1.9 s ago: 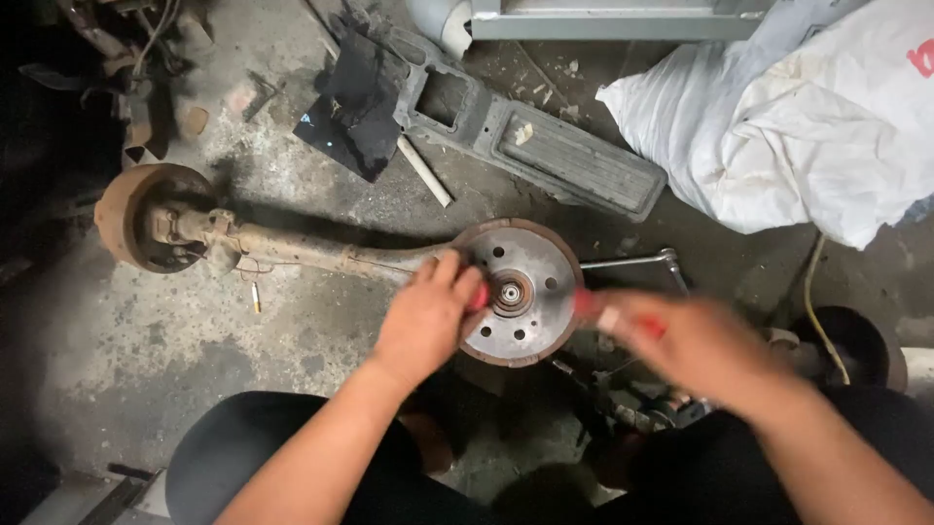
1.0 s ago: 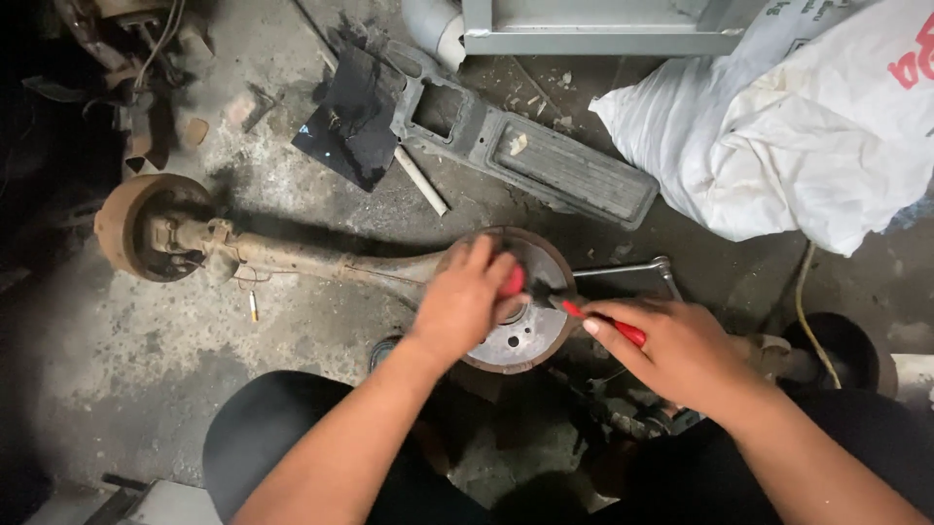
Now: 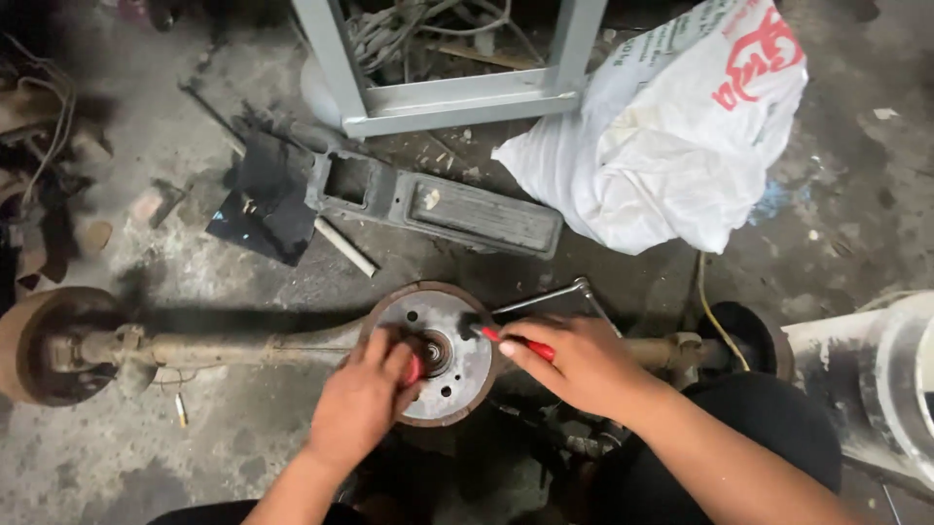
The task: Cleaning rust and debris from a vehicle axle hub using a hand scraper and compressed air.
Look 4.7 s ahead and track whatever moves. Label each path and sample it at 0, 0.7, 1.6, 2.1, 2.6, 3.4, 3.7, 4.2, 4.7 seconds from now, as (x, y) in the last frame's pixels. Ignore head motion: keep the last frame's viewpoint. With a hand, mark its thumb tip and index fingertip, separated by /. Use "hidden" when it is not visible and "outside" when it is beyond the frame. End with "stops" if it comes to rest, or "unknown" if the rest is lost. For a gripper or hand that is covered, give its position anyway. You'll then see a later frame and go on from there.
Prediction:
red-handled wire brush: (508, 340) (497, 377) (508, 357) (522, 319) (501, 344) (497, 331) stops
red wire cup brush: (409, 369) (413, 367) (422, 377) (430, 389) (384, 377) hidden hidden (417, 372) (446, 377)
left hand: (420, 388)/(405, 356) (425, 375)/(413, 351) (421, 382)/(423, 376) (429, 415)/(430, 376) (395, 394)/(380, 367) (452, 423)/(459, 377) (444, 417)/(462, 382) (429, 392)/(421, 364) (452, 388)/(444, 370)
right hand: (509, 348)/(502, 336) (498, 388)/(489, 377) (511, 368)/(494, 358) (525, 338)/(516, 320) (517, 362)/(501, 340) (507, 347)/(494, 324) (507, 347)/(495, 324) (499, 355)/(494, 334) (500, 348)/(489, 328)

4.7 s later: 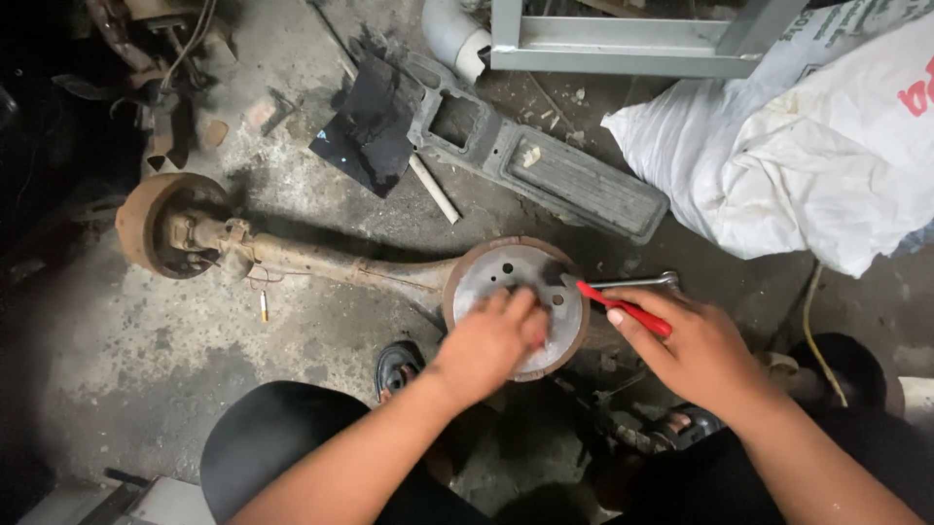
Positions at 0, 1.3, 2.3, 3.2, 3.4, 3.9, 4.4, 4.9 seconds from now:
red-handled wire brush: (609, 302) (603, 307) (619, 287) (603, 297) (609, 291) (607, 294) (599, 301) (680, 302)
red wire cup brush: (533, 335) (483, 278) (483, 341) hidden hidden hidden (504, 307) (508, 271)
left hand: (536, 348)/(532, 328) (485, 299)/(478, 273) (480, 367)/(491, 328) (478, 368)/(532, 336) (506, 354)/(544, 321) (497, 366)/(546, 336) (505, 324)/(501, 294) (519, 290)/(506, 247)
right hand: (613, 319)/(602, 295) (615, 331)/(609, 306) (631, 311)/(615, 282) (614, 320)/(601, 290) (621, 311)/(606, 285) (618, 314)/(601, 287) (608, 318)/(597, 298) (675, 302)/(687, 319)

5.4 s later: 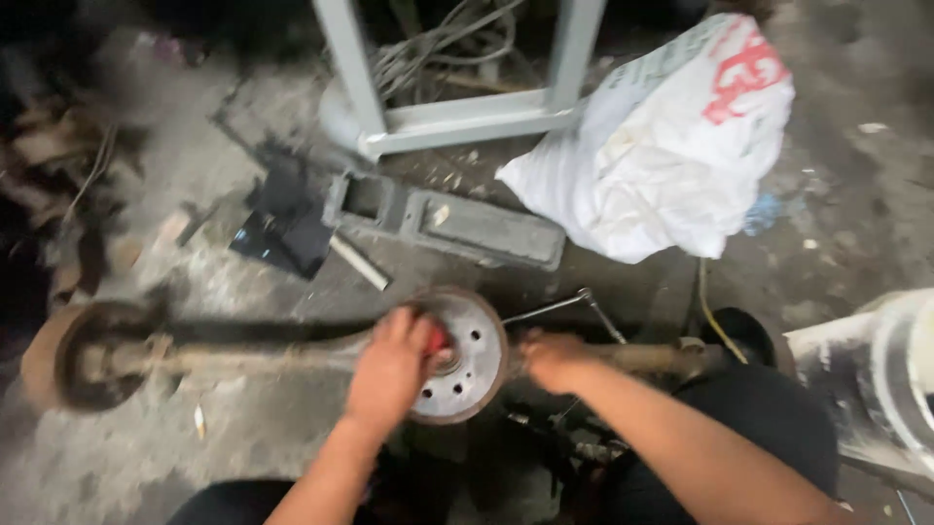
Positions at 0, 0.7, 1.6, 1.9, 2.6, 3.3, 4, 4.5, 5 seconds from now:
red-handled wire brush: (528, 347) (512, 260) (333, 306) (362, 309) (392, 326) (361, 319) (362, 331) (363, 322) (351, 323)
red wire cup brush: (432, 338) (441, 366) (433, 370) (429, 368) (444, 384) (443, 331) (445, 315) (430, 358) (435, 346)
left hand: (439, 359)/(427, 330) (446, 390)/(444, 350) (355, 327)/(357, 323) (376, 324)/(385, 329) (413, 343)/(401, 359) (382, 324)/(395, 337) (374, 335)/(393, 325) (375, 326)/(391, 321) (367, 321)/(387, 320)
right hand: (529, 360)/(530, 359) (532, 295)/(518, 281) (429, 410)/(403, 341) (420, 397)/(410, 336) (438, 418)/(432, 363) (432, 357)/(435, 309) (432, 343)/(438, 290) (424, 387)/(417, 337) (431, 373)/(422, 323)

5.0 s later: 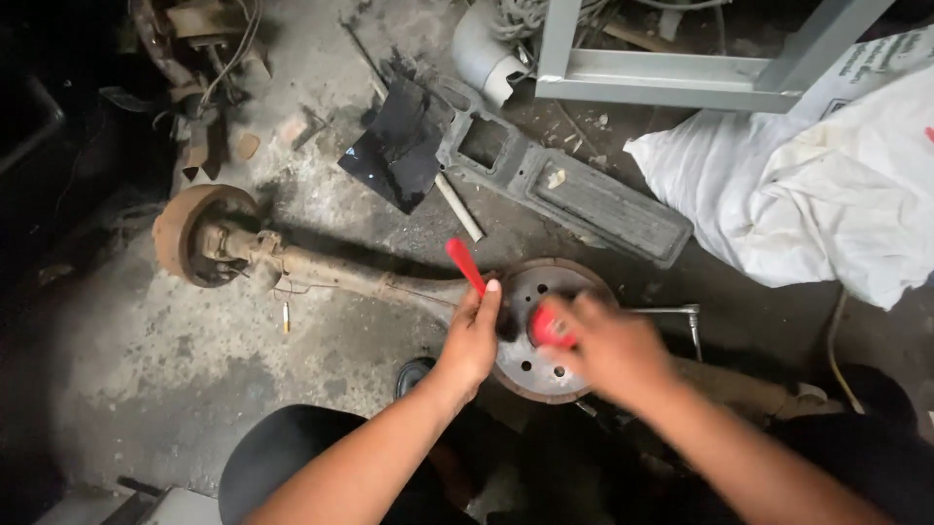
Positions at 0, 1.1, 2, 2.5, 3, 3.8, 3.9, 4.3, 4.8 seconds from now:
red-handled wire brush: (474, 280) (436, 318) (430, 303) (441, 302) (513, 340) (508, 335) (510, 335) stops
red wire cup brush: (553, 327) (526, 346) (481, 300) (526, 292) (632, 339) (602, 361) (592, 374) (607, 352) (614, 339)
left hand: (497, 283)/(507, 286) (446, 318)/(429, 325) (427, 309)/(427, 311) (437, 309)/(433, 310) (533, 341)/(519, 353) (531, 337)/(533, 323) stops
right hand: (543, 354)/(545, 299) (521, 376)/(513, 323) (463, 329)/(476, 291) (517, 325)/(515, 268) (619, 362)/(630, 311) (589, 393)/(596, 349) (581, 405)/(580, 357) (594, 382)/(596, 335) (599, 368)/(599, 317)

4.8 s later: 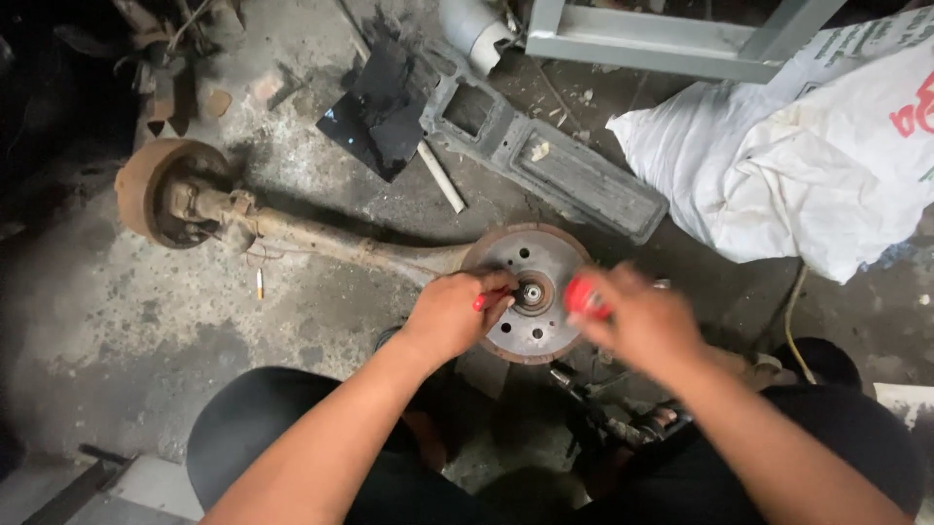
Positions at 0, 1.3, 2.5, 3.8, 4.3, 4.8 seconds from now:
red-handled wire brush: (492, 299) (456, 298) (477, 313) (475, 306) (453, 289) (467, 296)
red wire cup brush: (588, 298) (584, 289) (553, 275) (555, 315) (572, 295) (585, 281)
left hand: (509, 300)/(509, 283) (466, 307)/(473, 282) (498, 316)/(508, 301) (500, 314)/(513, 307) (473, 291)/(471, 281) (500, 309)/(510, 299)
right hand: (574, 325)/(575, 277) (571, 317)/(572, 264) (538, 300)/(553, 253) (540, 339)/(545, 290) (558, 320)/(563, 278) (565, 303)/(583, 257)

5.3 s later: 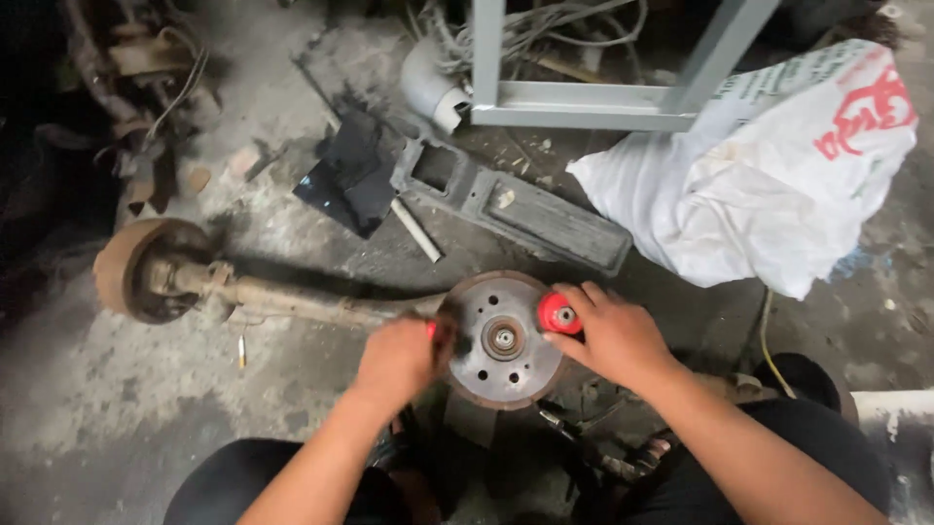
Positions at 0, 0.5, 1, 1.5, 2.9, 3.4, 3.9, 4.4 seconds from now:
red-handled wire brush: (436, 331) (434, 326) (443, 346) (427, 335) (455, 342) (443, 334) (444, 355) (460, 368)
red wire cup brush: (559, 314) (543, 318) (527, 340) (489, 341) (557, 352) (522, 378) (553, 327) (557, 328)
left hand: (451, 346)/(435, 349) (461, 342)/(439, 349) (460, 361)/(443, 359) (429, 339)/(430, 328) (470, 344)/(476, 327) (455, 338)/(458, 321) (456, 348)/(459, 338) (478, 365)/(485, 351)
right hand: (551, 341)/(557, 292) (534, 352)/(540, 304) (522, 367)/(516, 315) (482, 369)/(479, 316) (545, 379)/(553, 328) (516, 406)/(508, 359) (551, 353)/(550, 304) (539, 352)/(548, 301)

